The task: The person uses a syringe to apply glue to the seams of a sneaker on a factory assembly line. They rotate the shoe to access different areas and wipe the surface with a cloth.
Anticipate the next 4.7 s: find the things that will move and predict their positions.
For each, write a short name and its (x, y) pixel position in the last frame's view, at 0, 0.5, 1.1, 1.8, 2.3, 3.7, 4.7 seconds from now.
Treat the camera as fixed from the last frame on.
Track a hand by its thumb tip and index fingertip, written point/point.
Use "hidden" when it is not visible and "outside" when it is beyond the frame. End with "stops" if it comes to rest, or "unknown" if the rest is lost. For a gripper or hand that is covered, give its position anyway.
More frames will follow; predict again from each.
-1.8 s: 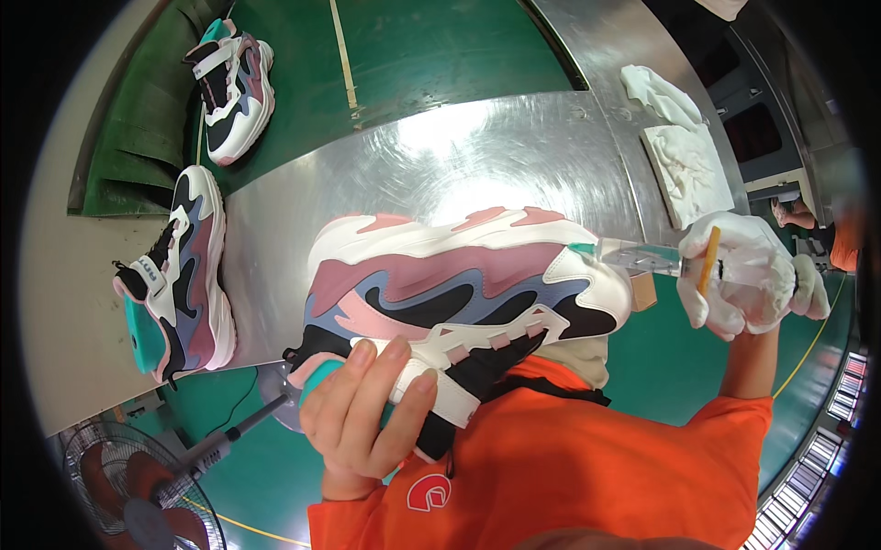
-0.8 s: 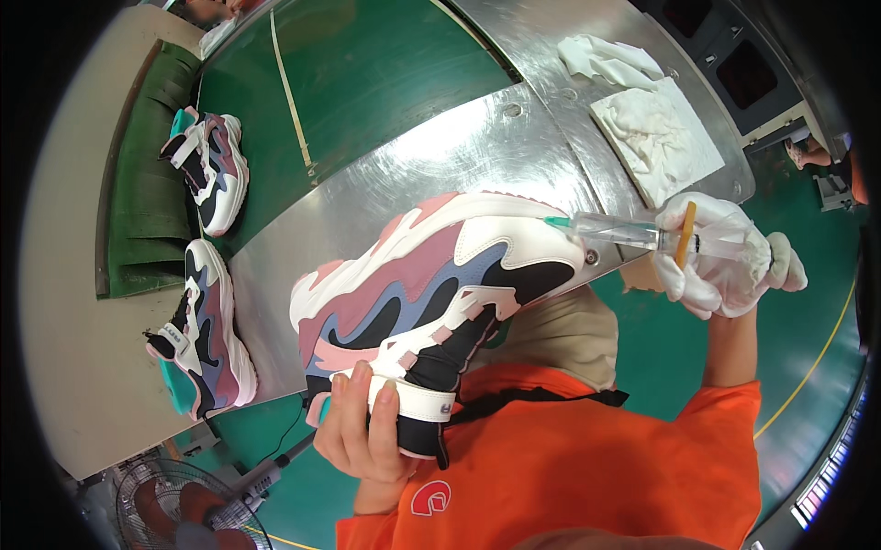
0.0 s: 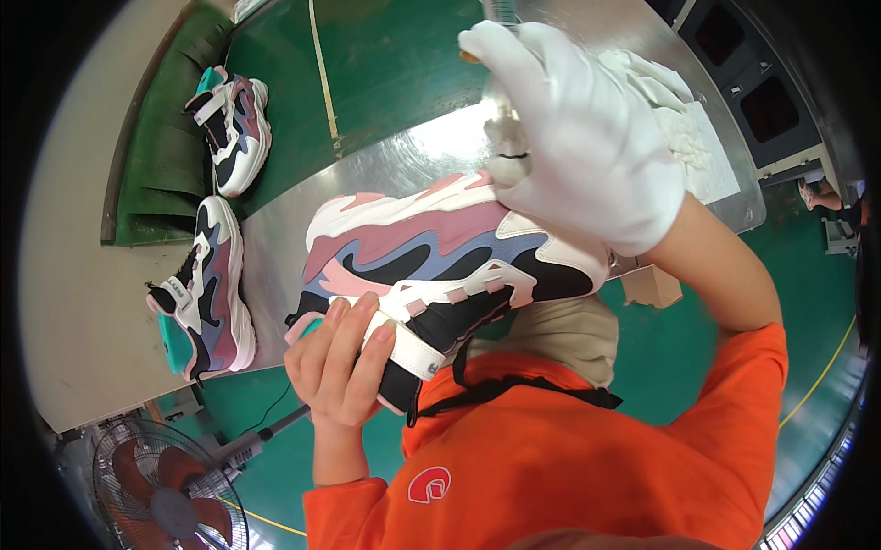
white, pink and black sneaker: (434, 275) (428, 270) (446, 258) (452, 258) (451, 262) (469, 260) (481, 268)
clear glue syringe with green tip: (502, 62) (686, 69) (729, 222) (595, 134) (727, 234) (686, 234) (697, 280)
left hand: (385, 329)/(388, 325) (392, 319)/(396, 317) (394, 320)/(395, 302) (404, 320)/(398, 298) (403, 319)/(405, 307) (401, 320)/(397, 300) (437, 350)/(419, 341)
right hand: (514, 136)/(463, 40) (656, 167)/(648, 69) (732, 271)/(717, 195) (614, 264)/(584, 101) (736, 264)/(731, 205) (746, 235)/(673, 212) (767, 343)/(681, 264)

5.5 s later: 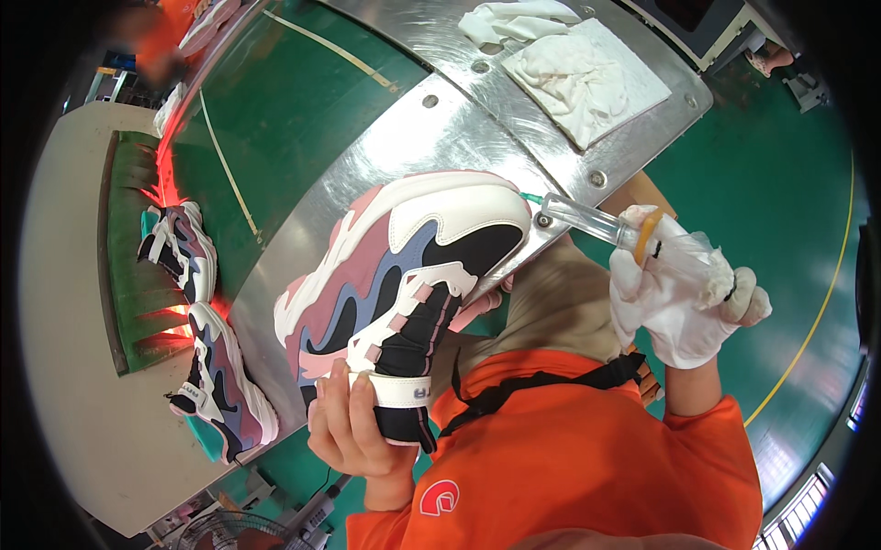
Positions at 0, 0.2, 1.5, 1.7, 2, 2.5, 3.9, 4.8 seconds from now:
white, pink and black sneaker: (390, 291) (388, 292) (386, 245) (378, 233) (367, 220) (348, 219) (403, 286) (404, 268)
clear glue syringe with green tip: (626, 236) (633, 238) (581, 263) (571, 248) (565, 239) (556, 236) (594, 180) (639, 219)
left hand: (395, 378)/(360, 377) (393, 381)/(362, 377) (342, 326)/(281, 266) (331, 303)/(282, 239) (314, 282)/(275, 207) (291, 258)/(258, 191) (382, 375)/(332, 366) (360, 358)/(300, 315)
right hand: (747, 300)/(619, 211) (759, 335)/(628, 224) (627, 431)/(572, 270) (621, 417)/(564, 259) (594, 389)/(560, 253) (580, 377)/(557, 244) (587, 334)/(592, 179) (677, 235)/(626, 201)

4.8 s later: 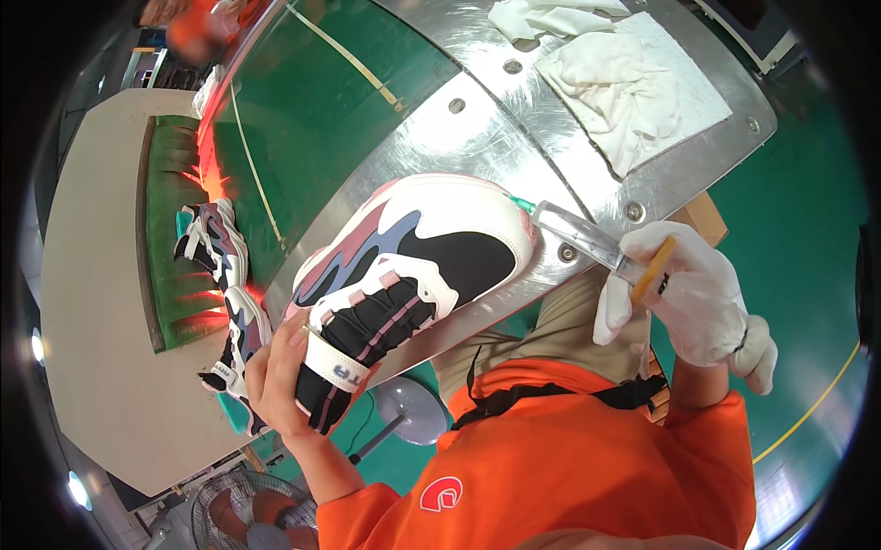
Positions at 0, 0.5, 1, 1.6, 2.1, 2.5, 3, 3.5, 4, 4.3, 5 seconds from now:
white, pink and black sneaker: (399, 282) (402, 279) (402, 277) (402, 276) (397, 280) (401, 294) (398, 274) (400, 267) (405, 260) (409, 259) (413, 258)
clear glue syringe with green tip: (622, 261) (619, 259) (628, 272) (657, 186) (594, 188) (683, 134) (682, 96) (661, 151) (643, 233) (636, 231) (649, 248)
left hand: (359, 358)/(299, 327) (362, 357)/(301, 324) (360, 354)/(302, 328) (366, 352)/(310, 333) (368, 352)/(314, 333) (372, 370)/(328, 356) (360, 355)/(305, 324) (358, 352)/(300, 311) (367, 346)/(308, 307) stops
right hand: (658, 289)/(617, 235) (661, 291)/(621, 241) (676, 321)/(627, 242) (648, 327)/(639, 180) (538, 348)/(576, 185) (588, 254)/(672, 113) (583, 165)/(678, 59) (621, 233)/(657, 128) (741, 310)/(636, 213) (717, 283)/(624, 211) (696, 263)/(646, 225)

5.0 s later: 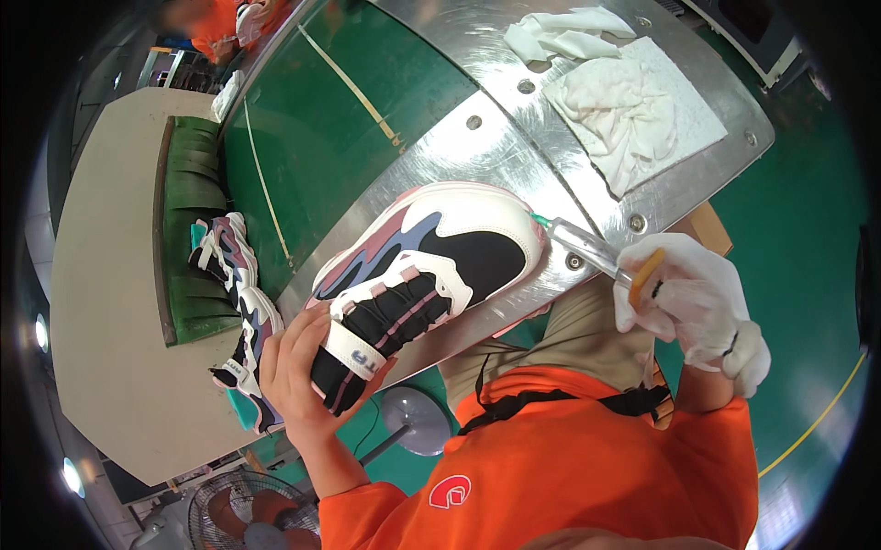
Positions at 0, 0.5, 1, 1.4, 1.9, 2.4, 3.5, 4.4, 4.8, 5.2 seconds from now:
white, pink and black sneaker: (416, 278) (410, 287) (411, 296) (403, 303) (420, 308) (407, 309) (362, 317) (346, 301) (338, 316) (337, 302)
clear glue syringe with green tip: (626, 271) (609, 176) (622, 195) (623, 279) (621, 303) (604, 246) (485, 230) (458, 227) (444, 252) (441, 260)
left hand: (376, 355)/(326, 320) (377, 360)/(326, 335) (388, 373)/(333, 356) (388, 387)/(349, 378) (399, 394)/(380, 386) (380, 388)/(358, 376) (358, 375)/(316, 368) (343, 360)/(308, 348) (335, 369)/(309, 360) (326, 357)/(290, 339)
right hand: (669, 285)/(626, 249) (593, 301)/(584, 172) (598, 300)/(606, 161) (644, 340)/(629, 235) (651, 348)/(629, 280) (619, 328)/(610, 228) (478, 334)/(462, 216) (445, 315)/(432, 221) (442, 333)/(412, 246) (432, 343)/(412, 249)

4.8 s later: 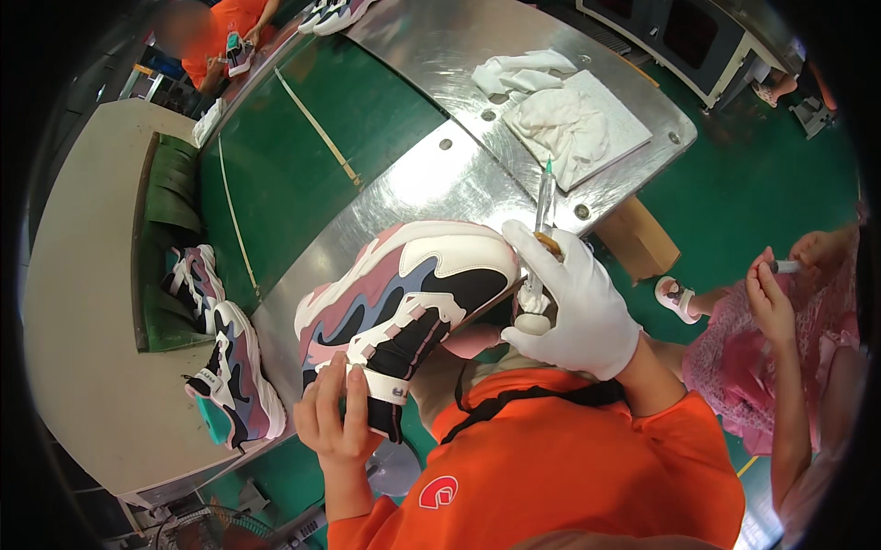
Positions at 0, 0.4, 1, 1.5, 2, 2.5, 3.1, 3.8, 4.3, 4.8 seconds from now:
white, pink and black sneaker: (392, 313) (394, 296) (395, 287) (400, 290) (397, 273) (396, 272) (302, 347) (335, 356) (328, 357) (321, 351)
clear glue syringe with green tip: (541, 241) (541, 247) (597, 225) (516, 144) (574, 152) (582, 196) (560, 204) (400, 293) (368, 313) (364, 273)
left hand: (378, 380)/(354, 366) (369, 365)/(335, 336) (361, 362)/(321, 315) (366, 360)/(331, 324) (348, 344)/(315, 283) (471, 264)/(477, 229) (204, 362)/(174, 282) (272, 301)/(250, 227) (276, 307)/(254, 212) (249, 302)/(232, 225)
right hand: (520, 330)/(517, 229) (516, 339)/(518, 232) (601, 289)/(590, 182) (536, 236)/(505, 119) (580, 258)/(574, 131) (548, 291)/(586, 187) (539, 291)/(555, 189) (690, 425)/(392, 226) (534, 416)/(358, 252) (405, 301)/(375, 224)

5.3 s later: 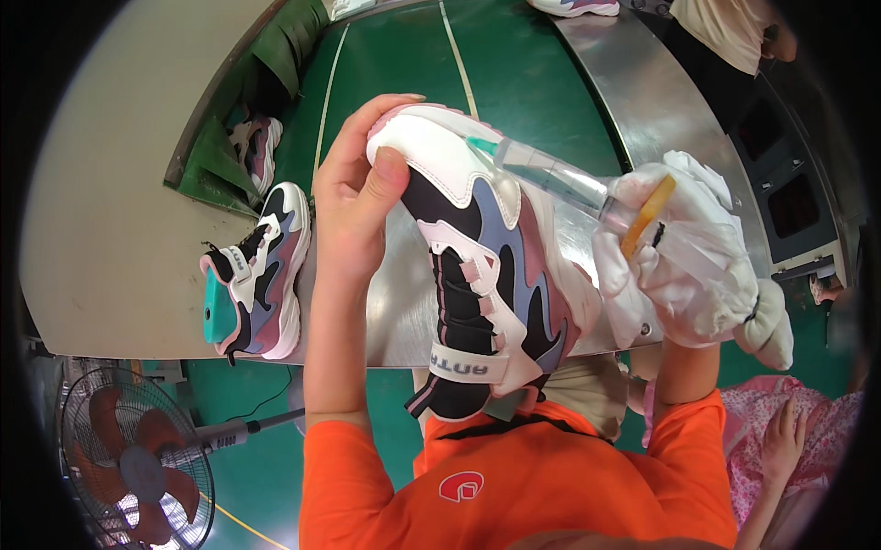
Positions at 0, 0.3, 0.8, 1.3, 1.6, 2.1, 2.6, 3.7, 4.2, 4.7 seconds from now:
white, pink and black sneaker: (496, 268) (509, 283) (496, 293) (505, 289) (502, 287) (498, 280) (502, 277) (492, 272) (485, 268) (481, 266)
clear glue syringe with green tip: (613, 206) (611, 217) (602, 234) (624, 268) (628, 280) hidden hidden hidden (675, 350) (666, 363)
left hand: (404, 156)/(411, 100) (389, 156)/(406, 114) (373, 167)/(398, 139) (384, 158)/(412, 131) (380, 157)/(410, 133) (381, 156)/(407, 131) (377, 152)/(407, 130) (372, 149)/(407, 137) (372, 151)/(404, 145) (368, 150)/(405, 147)
right hand: (688, 243)/(620, 196) (701, 241)/(617, 203) (713, 242)/(608, 212) (733, 288)/(626, 242) (738, 313)/(636, 259) unknown

